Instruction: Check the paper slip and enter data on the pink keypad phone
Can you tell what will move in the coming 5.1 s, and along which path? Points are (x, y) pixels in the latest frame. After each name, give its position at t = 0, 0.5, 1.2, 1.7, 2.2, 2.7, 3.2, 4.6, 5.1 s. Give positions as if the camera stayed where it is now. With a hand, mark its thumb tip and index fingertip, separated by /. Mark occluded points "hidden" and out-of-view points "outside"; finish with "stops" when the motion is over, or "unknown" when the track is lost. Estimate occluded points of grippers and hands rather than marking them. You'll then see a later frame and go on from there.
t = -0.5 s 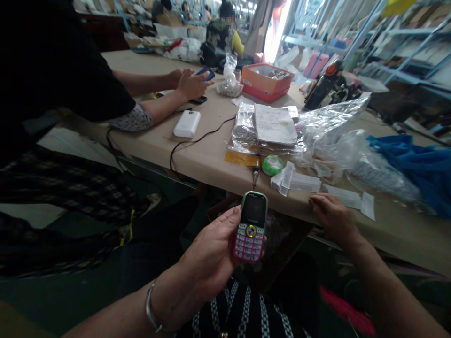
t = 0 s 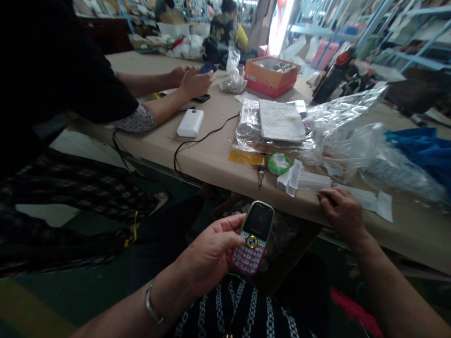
pink keypad phone: (253, 238) (245, 238) (241, 234) (241, 235) (240, 238) (239, 237) (240, 238) stops
left hand: (250, 245)/(264, 222) (243, 242)/(256, 221) (247, 243)/(249, 222) (251, 249)/(250, 219) (249, 251)/(249, 217) (248, 252)/(248, 218) (249, 252)/(248, 218) (241, 240)/(248, 212) (242, 242)/(249, 214)

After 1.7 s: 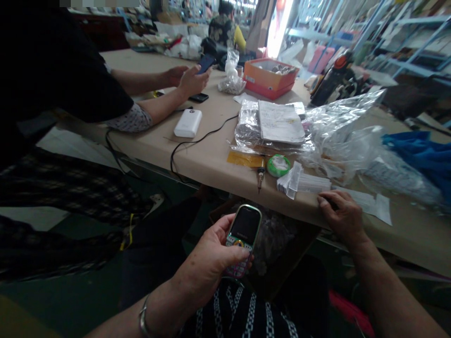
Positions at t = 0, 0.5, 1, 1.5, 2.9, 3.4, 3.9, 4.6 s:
left hand: (252, 255)/(250, 223) (250, 258)/(249, 221) (249, 258)/(248, 222) (250, 258)/(249, 222) (242, 246)/(248, 216) stops

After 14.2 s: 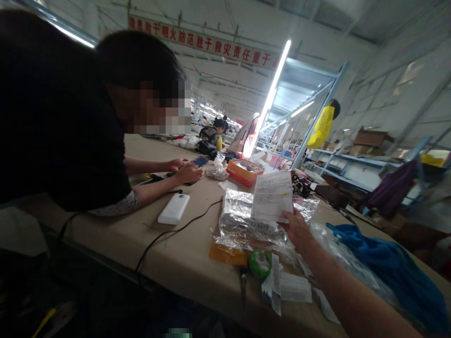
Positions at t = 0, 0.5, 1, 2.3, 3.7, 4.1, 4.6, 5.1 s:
handwritten paper slip: (273, 196) (255, 201) (258, 208) stops
right hand: (282, 212)/(284, 205) (264, 202)/(262, 204) (288, 236)/(289, 223) (312, 325)/(309, 313) stops

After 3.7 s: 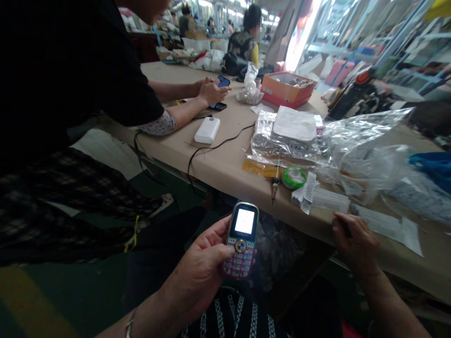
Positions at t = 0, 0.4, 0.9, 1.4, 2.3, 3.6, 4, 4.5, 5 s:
pink keypad phone: (241, 241) (241, 242) (242, 241) (243, 244) (245, 251) (250, 246) (255, 247) stops
left hand: (242, 251)/(249, 221) (242, 251)/(249, 221) (243, 251)/(249, 219) (248, 254)/(252, 221) (257, 267)/(252, 228) (253, 256)/(256, 224) (256, 256)/(261, 224) stops

